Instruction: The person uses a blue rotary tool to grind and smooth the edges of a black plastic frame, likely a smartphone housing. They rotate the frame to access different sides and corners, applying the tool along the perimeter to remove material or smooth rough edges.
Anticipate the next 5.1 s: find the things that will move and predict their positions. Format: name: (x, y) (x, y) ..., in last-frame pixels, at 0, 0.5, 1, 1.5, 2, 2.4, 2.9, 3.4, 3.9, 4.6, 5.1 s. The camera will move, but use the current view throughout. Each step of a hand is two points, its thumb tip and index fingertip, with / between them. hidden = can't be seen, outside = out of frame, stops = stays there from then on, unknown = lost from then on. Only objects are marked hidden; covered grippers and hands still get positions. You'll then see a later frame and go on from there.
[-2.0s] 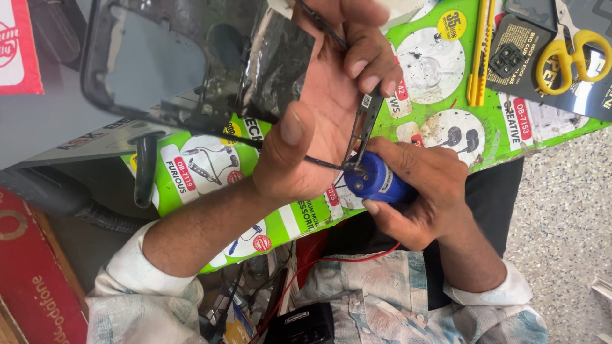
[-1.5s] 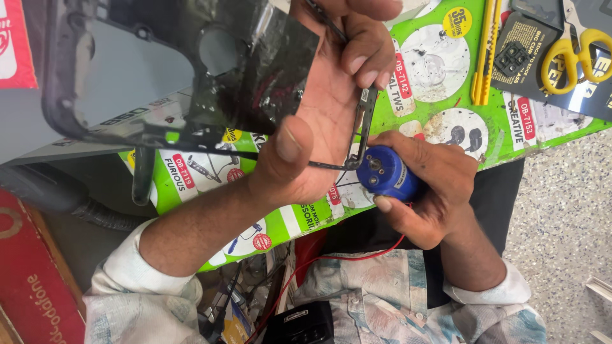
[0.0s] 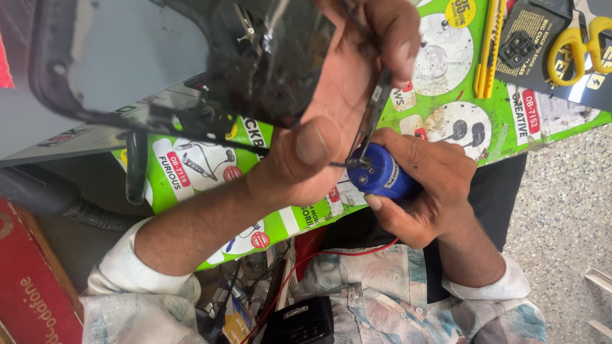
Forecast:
black plastic phone frame: (215, 59) (220, 58) (246, 49) (272, 37) (274, 23) (294, 22) (349, 35) (506, 67) (489, 11) outside outside
blue rotary tool: (384, 175) (387, 174) (399, 162) (401, 157) (397, 153) (424, 133) (503, 129) (546, 114) (544, 109) (409, 131) (407, 132)
left hand: (308, 147)/(381, 40) (311, 152)/(411, 36) (292, 106)/(428, 37) (294, 74)/(439, 45) (278, 51)/(429, 52) (252, 30)/(405, 49) (357, 69)/(430, 97) (446, 105)/(453, 109) (416, 41)/(419, 51) (404, 43)/(406, 55) (403, 39)/(389, 73)
right hand: (379, 195)/(381, 134) (381, 195)/(388, 128) (388, 183)/(402, 113) (389, 176)/(405, 104) (384, 171)/(396, 99) (412, 149)/(428, 89) (537, 146)/(497, 96) (526, 96)/(515, 97) (554, 105)/(546, 74) (397, 155)/(399, 97) (391, 159)/(400, 105)

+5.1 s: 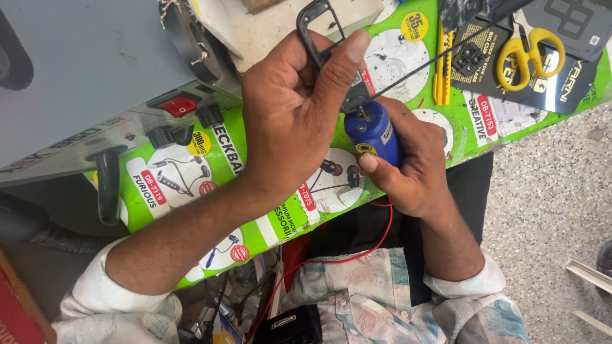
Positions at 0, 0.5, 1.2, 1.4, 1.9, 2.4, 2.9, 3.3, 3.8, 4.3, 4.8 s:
black plastic phone frame: (411, 14) (395, 15) (395, 27) (397, 32) (389, 25) (393, 26) (398, 28) (406, 28) (413, 30) (417, 30) (411, 30)
blue rotary tool: (374, 137) (376, 136) (369, 156) (376, 149) (372, 149) (373, 148) (377, 145) (380, 145) (383, 141) stops
left hand: (356, 52)/(349, 83) (355, 62)/(343, 71) (373, 90)/(355, 90) (366, 106)/(356, 93) (354, 79)/(344, 82) (363, 82)/(348, 94) (361, 83)/(349, 87) (361, 81)/(351, 91) (359, 79)/(347, 93) (360, 79)/(345, 95) (356, 78)/(342, 96)
right hand: (360, 163)/(366, 112) (368, 160)/(365, 109) (362, 181)/(358, 120) (369, 177)/(361, 120) (369, 179)/(366, 117) (368, 177)/(366, 115) (371, 175)/(367, 119) (374, 171)/(373, 114) (376, 165)/(376, 117) stops

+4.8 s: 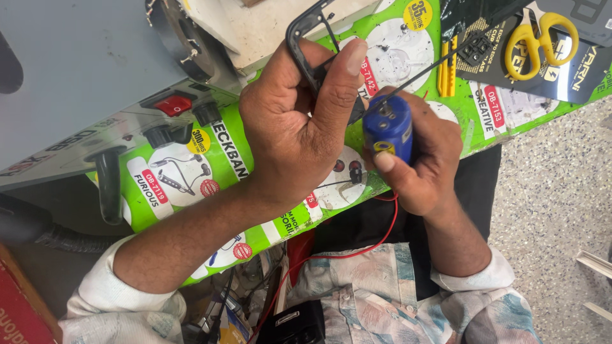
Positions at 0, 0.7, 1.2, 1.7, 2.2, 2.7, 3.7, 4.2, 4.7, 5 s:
black plastic phone frame: (416, 17) (423, 15) (421, 19) (424, 19) (431, 13) (431, 24) (423, 11) (422, 4) (426, 1) (427, 3)
left hand: (357, 70)/(343, 89) (379, 73)/(363, 76) (383, 73)/(361, 82) (381, 78)/(371, 66) (380, 74)/(363, 74) (394, 78)/(367, 80) (357, 39)/(355, 60) (353, 41)/(353, 60) (360, 48)/(358, 74) (357, 44)/(357, 69)
right hand: (382, 158)/(380, 108) (376, 155)/(377, 101) (366, 160)/(374, 100) (369, 160)/(373, 99) (379, 151)/(376, 97) (371, 157)/(374, 97) (377, 161)/(373, 105) (378, 158)/(379, 105) (376, 159)/(372, 110) (383, 157)/(374, 109)

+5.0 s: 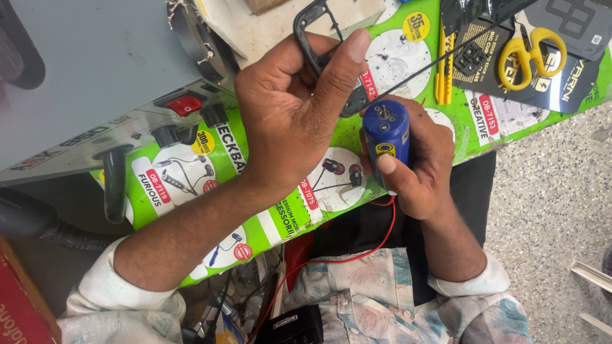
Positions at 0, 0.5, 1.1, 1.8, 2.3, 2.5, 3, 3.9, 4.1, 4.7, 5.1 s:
black plastic phone frame: (421, 14) (419, 17) (427, 24) (441, 31) (429, 31) (426, 32) (430, 32) (436, 37) (430, 35) (418, 38) (420, 35)
left hand: (356, 51)/(356, 75) (353, 55)/(354, 72) (368, 75)/(358, 85) (353, 60)/(351, 91) (360, 70)/(350, 91) (360, 73)/(352, 90) (362, 74)/(354, 83) (351, 76)/(353, 91) (345, 75)/(350, 82) stops

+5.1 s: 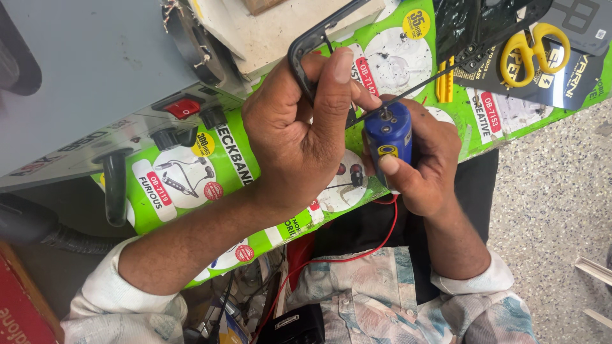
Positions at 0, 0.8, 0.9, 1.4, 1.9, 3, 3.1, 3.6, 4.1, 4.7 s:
blue rotary tool: (389, 141) (394, 139) (399, 137) (392, 140) (391, 140) (394, 135) (389, 138) (398, 134) (401, 133) (389, 136)
right hand: (383, 162)/(375, 117) (389, 155)/(383, 106) (394, 155)/(383, 105) (388, 157)/(380, 109) (386, 157)/(383, 107) (389, 152)/(380, 107) (386, 155)/(380, 108) (393, 150)/(385, 103) (398, 147)/(387, 106) (383, 156)/(377, 105)

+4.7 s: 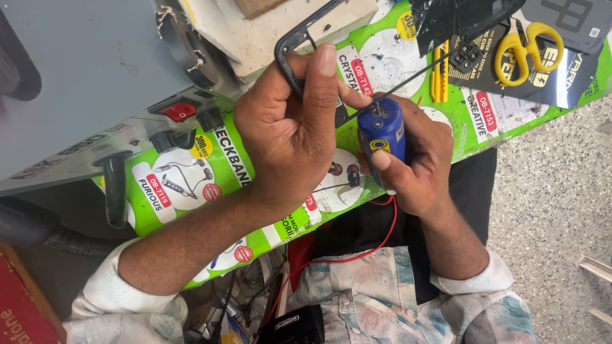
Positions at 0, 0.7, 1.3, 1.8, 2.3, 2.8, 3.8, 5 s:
black plastic phone frame: (404, 32) (401, 31) (405, 29) (410, 34) (404, 40) (396, 44) (392, 46) (384, 48)
blue rotary tool: (382, 138) (394, 132) (399, 131) (411, 129) (422, 126) (430, 126) (420, 127) (433, 125)
left hand: (331, 72)/(340, 93) (329, 72)/(339, 90) (333, 69)/(340, 90) (335, 70)/(340, 92) (325, 68)/(334, 93) (292, 59)/(317, 95) (290, 62)/(317, 93) (280, 54)/(308, 95)
right hand: (377, 157)/(370, 107) (391, 145)/(382, 100) (396, 143)/(385, 108) (410, 138)/(395, 108) (424, 133)/(407, 110) (434, 129)/(415, 105) (421, 134)/(407, 97) (437, 129)/(417, 99)

